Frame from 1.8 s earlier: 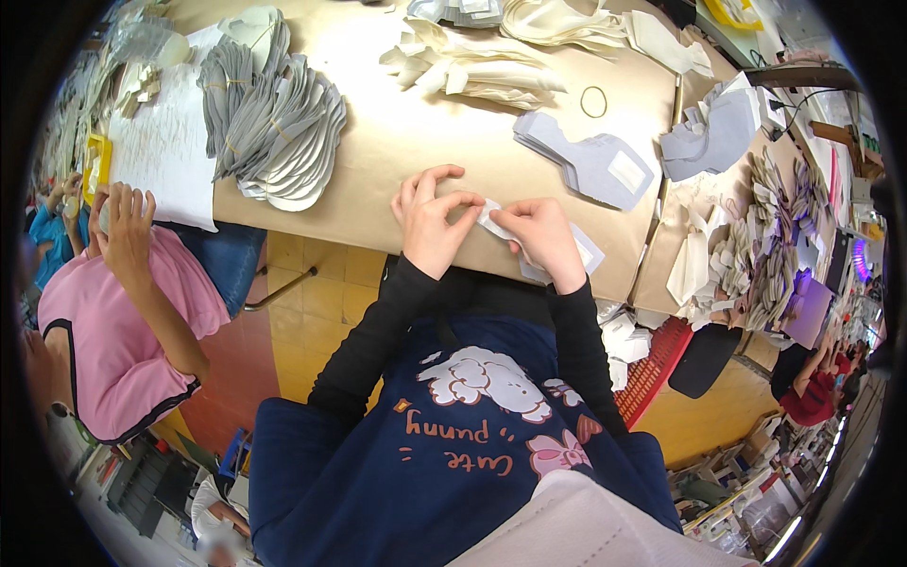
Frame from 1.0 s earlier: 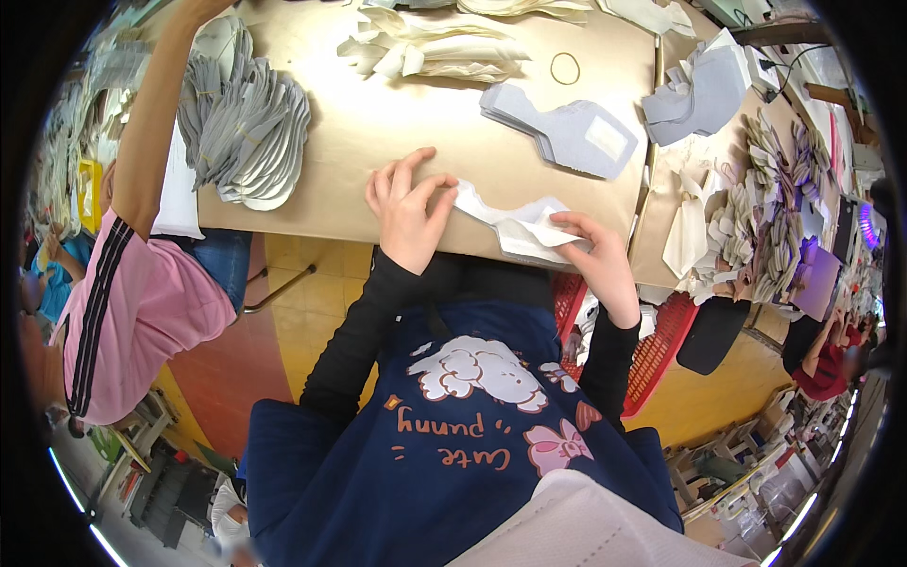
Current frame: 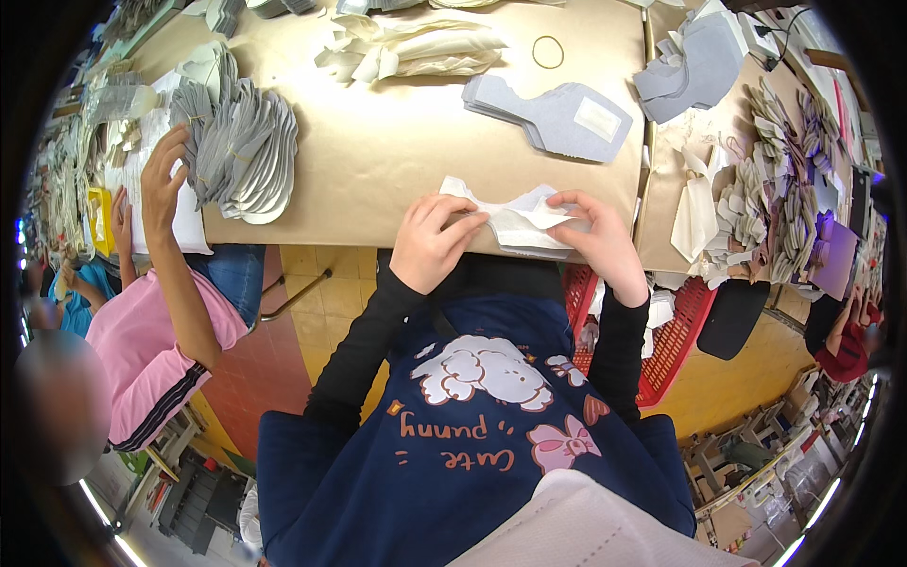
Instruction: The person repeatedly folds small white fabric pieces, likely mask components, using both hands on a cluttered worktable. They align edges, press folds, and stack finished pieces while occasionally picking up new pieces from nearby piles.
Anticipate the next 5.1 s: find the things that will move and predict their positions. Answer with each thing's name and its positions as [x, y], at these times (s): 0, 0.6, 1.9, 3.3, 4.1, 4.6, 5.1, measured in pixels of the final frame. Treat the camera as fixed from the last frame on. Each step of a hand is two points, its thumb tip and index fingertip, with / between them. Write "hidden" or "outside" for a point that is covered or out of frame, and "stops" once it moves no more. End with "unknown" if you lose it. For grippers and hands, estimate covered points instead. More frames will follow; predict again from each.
gray fabric panel with white patch: [530, 218] [530, 218] [530, 218] [527, 221] [365, 232] stops
white fabric lining piece: [517, 218] [535, 220] [544, 212] [529, 223] [365, 232] stops
left hand: [472, 229]/[482, 214] [518, 244]/[529, 223] [541, 246]/[570, 209] [459, 205]/[458, 180] [368, 146]/[367, 122] [509, 186]/[518, 164] [501, 180]/[510, 166]
right hand: [552, 232]/[549, 206] [549, 231]/[550, 199] [539, 281]/[551, 247] [575, 186]/[585, 154] [604, 135]/[626, 110] [585, 142]/[620, 109] [602, 152]/[628, 133]

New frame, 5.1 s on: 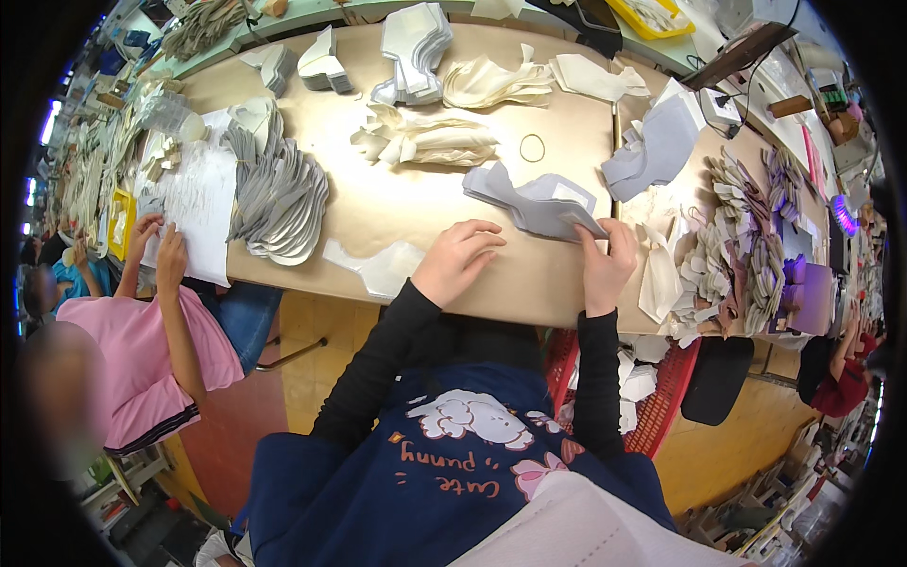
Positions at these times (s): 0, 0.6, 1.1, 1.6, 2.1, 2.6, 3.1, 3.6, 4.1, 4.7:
gray fabric panel with white patch: [546, 210] [555, 243] [516, 291] stops
white fabric lining piece: hidden hidden hidden [473, 149] [444, 146] [276, 179] [431, 236] [435, 234] [405, 264] [524, 339]
white fabric lining piece: hidden hidden hidden hidden [443, 147] [276, 179] [433, 236] [443, 229] [438, 217] [438, 217]
left hand: [490, 256]/[498, 243] [459, 244]/[466, 230] [497, 267]/[506, 257] [473, 162]/[464, 160] [413, 144]/[414, 142] [254, 194]/[255, 188] [467, 250]/[468, 242] [381, 244]/[387, 224] [385, 321]/[382, 305] [470, 325]/[483, 288]
right hand: [577, 232]/[598, 215] [582, 259]/[586, 237] [535, 280]/[531, 271] [499, 151]/[498, 147] [482, 158]/[479, 150] [493, 157]/[487, 139] [474, 263]/[475, 232] [487, 221]/[476, 211] [482, 249]/[474, 222] [516, 316]/[486, 317]

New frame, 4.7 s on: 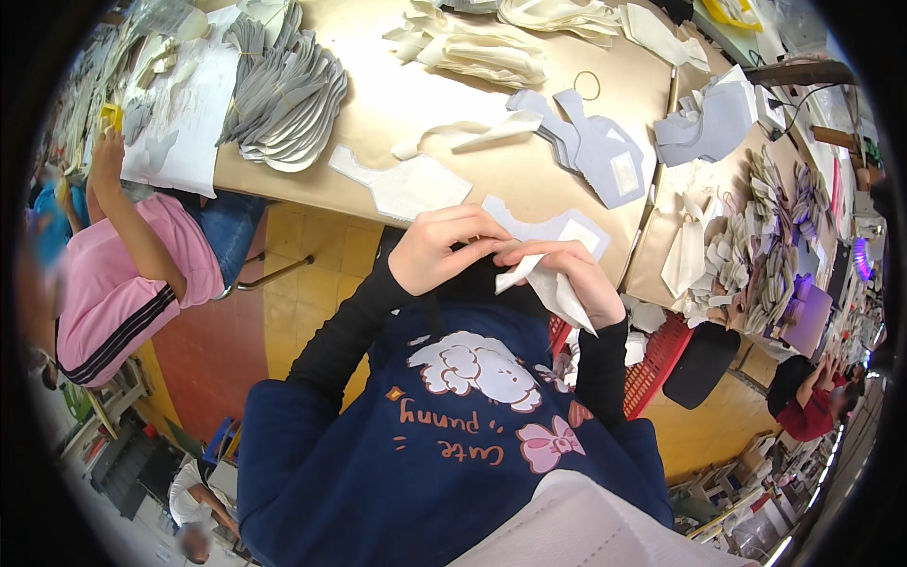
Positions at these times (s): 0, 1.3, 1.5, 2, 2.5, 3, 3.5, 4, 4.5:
white fabric lining piece: [550, 288] [531, 293] [533, 293] [535, 291] [534, 289] [533, 287] [541, 283] [552, 241] [549, 238]
left hand: [493, 262]/[516, 224] [487, 222]/[489, 207] [487, 221]/[492, 202] [468, 205]/[468, 195] [458, 199]/[461, 191] [472, 213]/[476, 204] [475, 213]/[482, 207] [471, 212]/[476, 207] [468, 224]/[487, 220]
right hand: [542, 260]/[509, 256] [496, 250]/[489, 238] [499, 240]/[493, 233] [507, 229]/[501, 214] [500, 222]/[496, 208] [501, 223]/[497, 208] [504, 231]/[497, 210] [583, 274]/[582, 238] [589, 255]/[585, 233]

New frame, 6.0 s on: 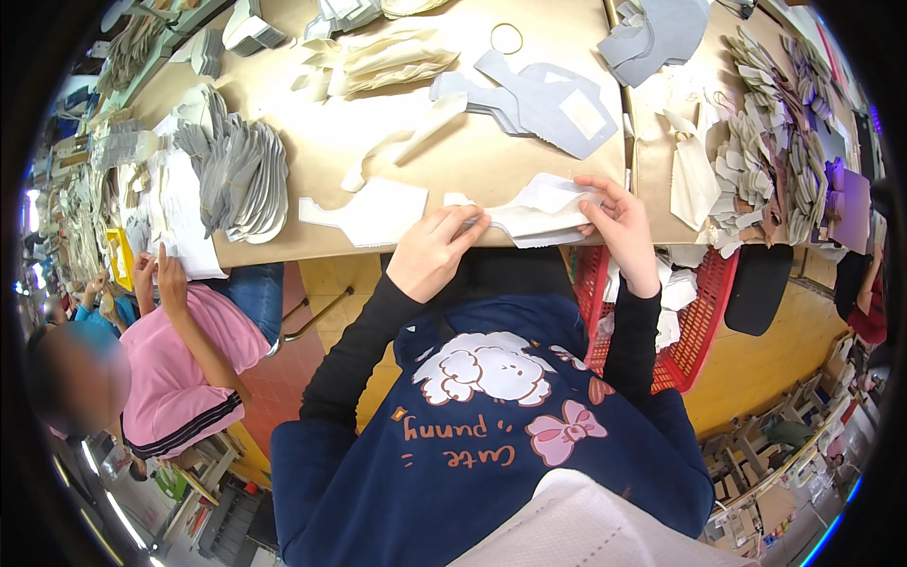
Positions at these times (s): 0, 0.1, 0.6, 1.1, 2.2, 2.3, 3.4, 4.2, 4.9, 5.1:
left hand: [454, 240]/[487, 219] [453, 239]/[484, 222] [513, 221]/[532, 214] [524, 202]/[531, 195] [516, 203]/[523, 192] [516, 203]/[523, 192] [530, 221]/[543, 198] [523, 260]/[558, 222] [498, 242]/[511, 212] [501, 241]/[514, 210]
right hand: [580, 204]/[573, 180] [583, 203]/[575, 177] [577, 217]/[571, 180] [581, 234]/[584, 210] [580, 232]/[581, 223] [580, 233]/[581, 223] [578, 233]/[577, 219] [564, 263]/[561, 228] [520, 259]/[524, 203] [529, 282]/[520, 233]

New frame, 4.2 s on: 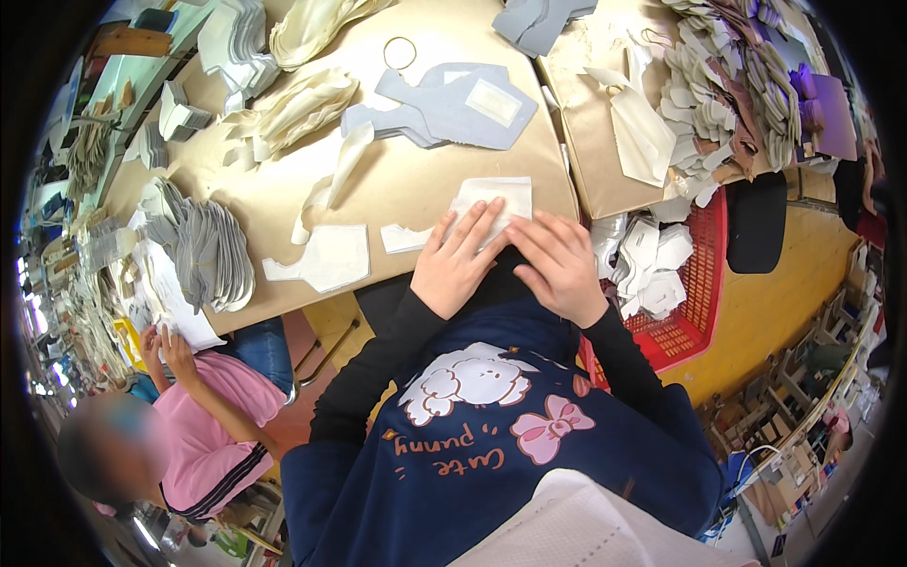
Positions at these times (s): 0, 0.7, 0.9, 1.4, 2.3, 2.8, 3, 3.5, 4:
gray fabric panel with white patch: [482, 214] [482, 214] [482, 214] [481, 228] [481, 229] [351, 262] [334, 252] [340, 257] [324, 260]
white fabric lining piece: [485, 210] [481, 216] [483, 215] [483, 228] [483, 229] [355, 260] [337, 250] [342, 257] [324, 260]
gray fabric panel with white patch: [466, 108] [466, 108] [466, 108] [466, 108] [466, 108] [466, 108] [466, 108] [466, 108] [497, 95]
left hand: [488, 264]/[508, 218] [454, 254]/[457, 221] [457, 252]/[460, 218] [466, 268]/[479, 257] [485, 281]/[484, 271] [337, 262]/[330, 241] [342, 261]/[331, 238] [344, 241]/[346, 228] [466, 168]/[442, 125]
right hand: [525, 258]/[511, 224] [482, 264]/[468, 208] [499, 284]/[474, 240] [493, 234]/[474, 203] [534, 251]/[517, 238] [465, 280]/[439, 284] [444, 270]/[412, 264] [414, 268]/[373, 239] [534, 106]/[564, 80]

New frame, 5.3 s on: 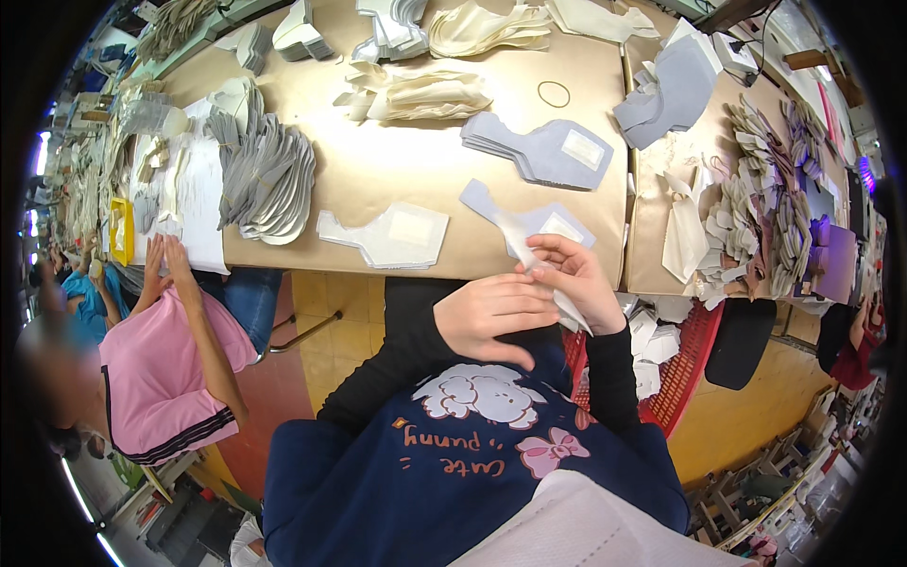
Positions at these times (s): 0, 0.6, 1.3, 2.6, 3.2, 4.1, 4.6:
white fabric lining piece: [539, 272] [526, 270] [562, 269] [526, 261] [529, 261] [537, 253] [541, 252]
left hand: [528, 350]/[551, 318] [501, 252]/[501, 219] [478, 206]/[485, 191] [467, 245]/[456, 214] [471, 240]/[462, 217] [464, 245]/[479, 236] [475, 262]/[498, 247]
right hand: [536, 270]/[520, 243] [525, 257]/[517, 244] [548, 258]/[541, 248] [492, 238]/[489, 233] [491, 239]/[490, 232] [581, 265]/[569, 237] [583, 250]/[575, 229]

